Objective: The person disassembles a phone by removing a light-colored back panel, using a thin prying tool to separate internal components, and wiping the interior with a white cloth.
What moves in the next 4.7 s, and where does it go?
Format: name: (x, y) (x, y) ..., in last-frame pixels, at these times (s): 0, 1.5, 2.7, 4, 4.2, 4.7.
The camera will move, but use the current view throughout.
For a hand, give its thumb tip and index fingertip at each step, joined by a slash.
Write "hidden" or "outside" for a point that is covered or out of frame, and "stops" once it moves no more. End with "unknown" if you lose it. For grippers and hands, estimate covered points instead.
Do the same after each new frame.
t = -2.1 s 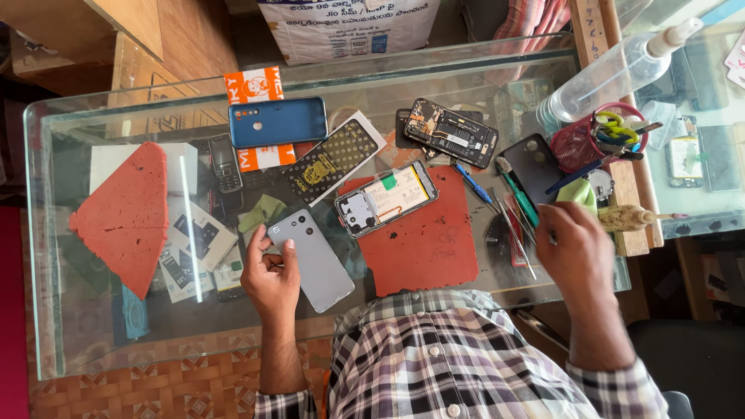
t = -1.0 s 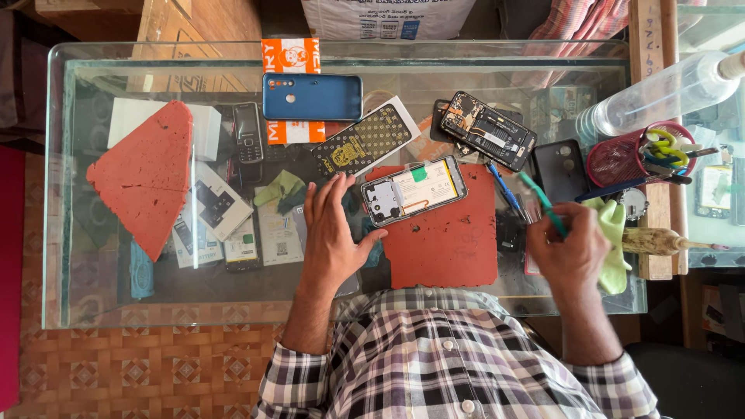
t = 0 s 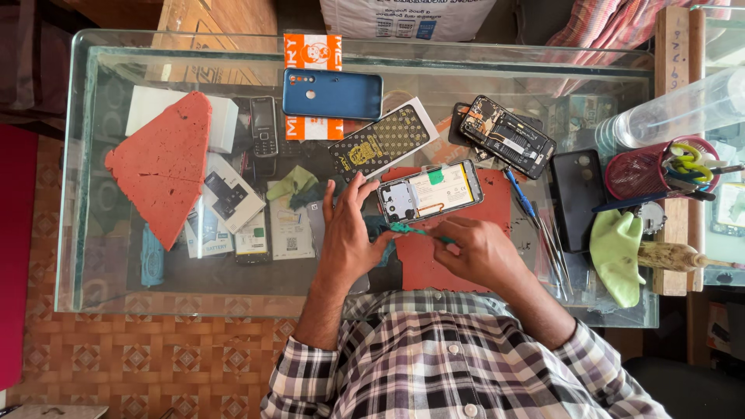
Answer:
phone back panel, mint green and grey: (334, 247) (358, 259) stops
opened phone with white battery: (430, 193) (430, 193) (430, 193) (433, 193) (439, 198) (453, 233)
green toothbrush: (433, 235) (385, 236) (557, 245) hidden hidden hidden
blue precision screwdriver: (521, 197) (521, 197) (521, 197) (460, 172) (461, 184) (538, 223)
left hand: (403, 232)/(360, 176) (362, 252)/(342, 232) (480, 206)/(480, 195) (378, 204)/(374, 203) (376, 235)/(365, 216) (448, 312)/(433, 284)
right hand: (436, 244)/(430, 232) (393, 262)/(377, 231) (547, 248)/(550, 233) (458, 216)/(453, 156) (460, 224)/(457, 167) (515, 248)/(523, 222)

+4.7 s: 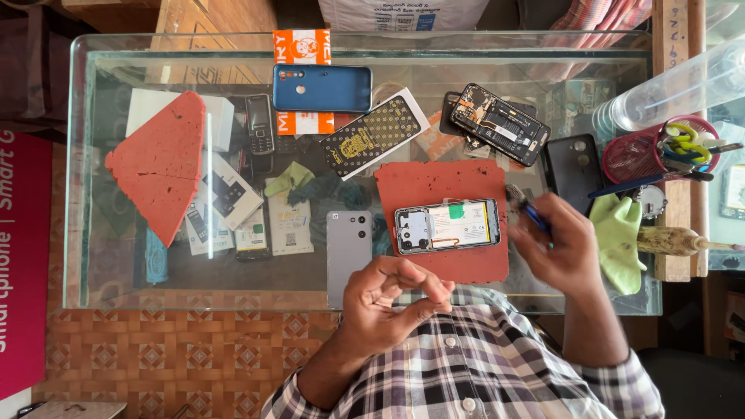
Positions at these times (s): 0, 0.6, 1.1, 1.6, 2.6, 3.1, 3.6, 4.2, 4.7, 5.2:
blue precision screwdriver: (532, 214) (489, 309) (470, 265) (461, 272) (446, 276) (467, 265) (450, 268) (433, 265) (415, 229) (414, 229)
left hand: (437, 306)/(421, 279) (449, 302)/(432, 294) (349, 247)/(307, 226) (423, 291)/(422, 277) (415, 296)/(416, 282) (408, 275)/(407, 265) (409, 275)/(405, 269) (406, 262)/(402, 252) (379, 257)/(392, 232) (379, 256)/(391, 231)
right hand: (509, 240)/(517, 213) (468, 305)/(473, 294) (455, 280)/(457, 287) (437, 285)/(441, 285) (432, 283)/(442, 285) (455, 273)/(493, 247) (438, 276)/(481, 262) (423, 271)/(440, 256) (413, 235)/(418, 232) (410, 235)/(415, 230)

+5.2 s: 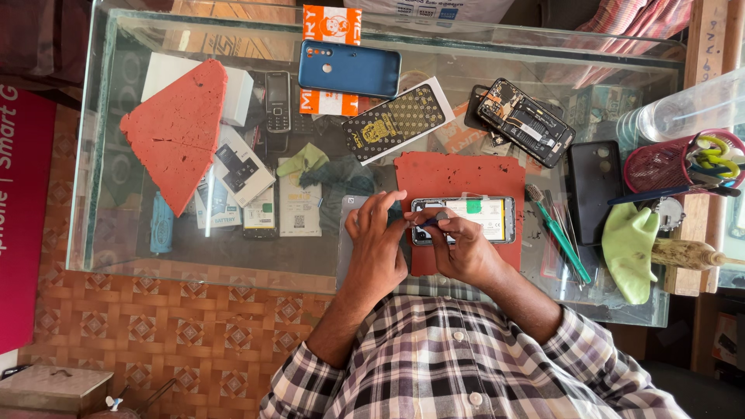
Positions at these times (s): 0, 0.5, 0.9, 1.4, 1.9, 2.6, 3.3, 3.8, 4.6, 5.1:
blue precision screwdriver: (433, 221) (426, 226) (423, 231) (423, 239) (429, 238) (442, 228) (434, 232) (433, 226) (454, 229) (507, 204)
left hand: (392, 246)/(407, 222) (392, 247)/(409, 220) (426, 253)/(398, 199) (422, 233)/(418, 212) (427, 232)/(424, 221) (431, 258)/(407, 198) (421, 246)/(405, 198) (417, 244)/(405, 198) (424, 246)/(407, 197) (433, 251)/(400, 196)
right hand: (428, 227)/(437, 222) (427, 230)/(439, 218) (420, 234)/(431, 215) (415, 241)/(433, 216) (509, 172)/(518, 188) (423, 232)/(438, 223) (419, 239)/(422, 225) (413, 240)/(423, 233) (411, 224)/(429, 206) (447, 212)/(469, 191)

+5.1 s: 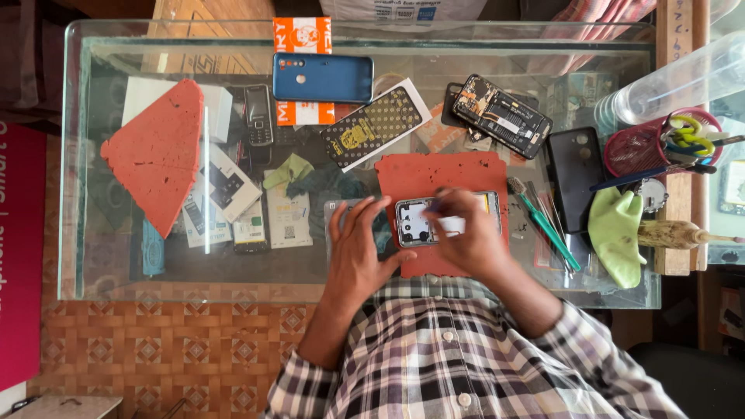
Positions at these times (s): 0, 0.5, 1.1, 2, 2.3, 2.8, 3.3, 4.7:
phone back panel, mint green and grey: (345, 243) (349, 248) (336, 249) (543, 194) (553, 189) (445, 171) stops
blue precision screwdriver: (443, 208) (533, 180) (540, 188) stops
left hand: (416, 253)/(379, 202) (372, 257)/(344, 232) (323, 247)/(318, 247) (459, 222)/(448, 177) (460, 232)/(459, 201) (456, 245)/(463, 226) (455, 241)/(464, 227) (459, 243)/(437, 184)
right hand: (426, 214)/(445, 192) (536, 210)/(524, 193) (511, 227)/(499, 207) (585, 204)/(524, 191) (591, 202)/(531, 191) (458, 200)/(459, 168) (662, 195)/(658, 194) outside

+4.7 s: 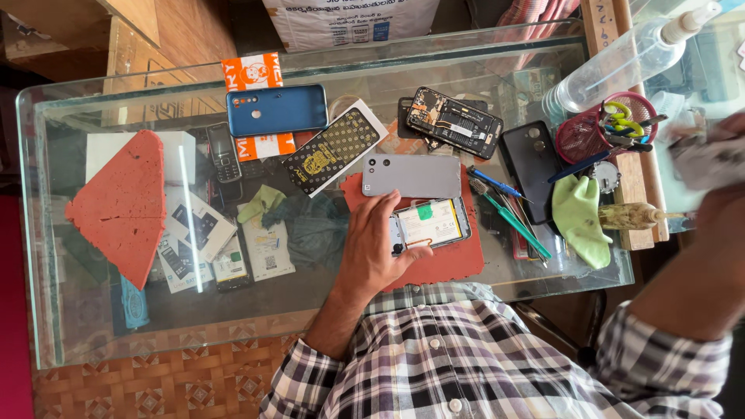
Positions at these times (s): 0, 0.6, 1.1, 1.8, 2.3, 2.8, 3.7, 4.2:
white glue tube: (710, 163) (431, 287) (410, 265) (414, 277) (407, 287) (418, 290) (409, 255) (390, 233)
left hand: (429, 251)/(397, 199) (401, 304)/(410, 285) (408, 280)/(408, 260) (410, 289)/(409, 279) (376, 306)/(385, 283) (397, 292)/(387, 306) (335, 255)/(349, 279) (341, 254)/(360, 246)
right hand: (712, 166)/(724, 152) (425, 282)/(408, 274) (427, 288)/(427, 253) (422, 285)/(415, 269) (426, 287)/(399, 273) (435, 292)/(406, 276) (422, 264)/(401, 245) (396, 237)/(385, 220)

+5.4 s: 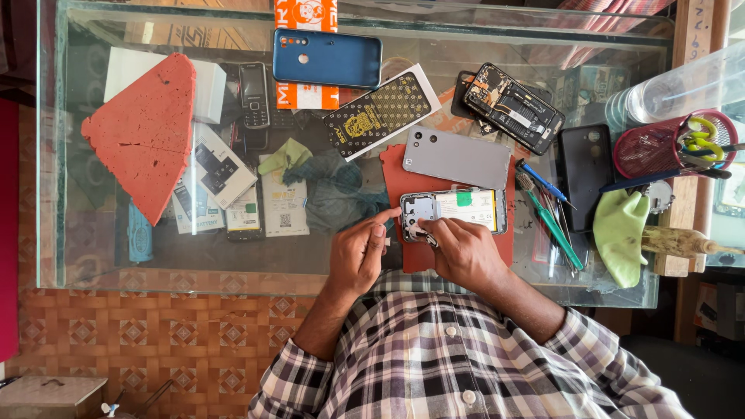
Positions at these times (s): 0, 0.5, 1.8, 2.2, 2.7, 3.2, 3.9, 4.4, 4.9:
opened phone with white battery: (454, 214) (454, 214) (454, 214) (454, 214) (459, 225) (457, 242) stops
white glue tube: (428, 237) (432, 247) (504, 245) (530, 239) (541, 227) (540, 218) (434, 212) (438, 214) (460, 216)
left hand: (381, 224)/(396, 212) (381, 224)/(397, 211) (383, 221)/(398, 216) (389, 205)/(398, 206) (410, 209)/(417, 210) (473, 237)/(457, 234) (469, 279)/(442, 275) stops
right hand: (443, 240)/(425, 222) (448, 254)/(433, 235) (517, 253)/(507, 233) (534, 240)/(533, 231) (540, 225)/(531, 221) (537, 216)/(529, 212) (430, 222)/(438, 208) (438, 221)/(449, 212) (464, 221)/(477, 219)

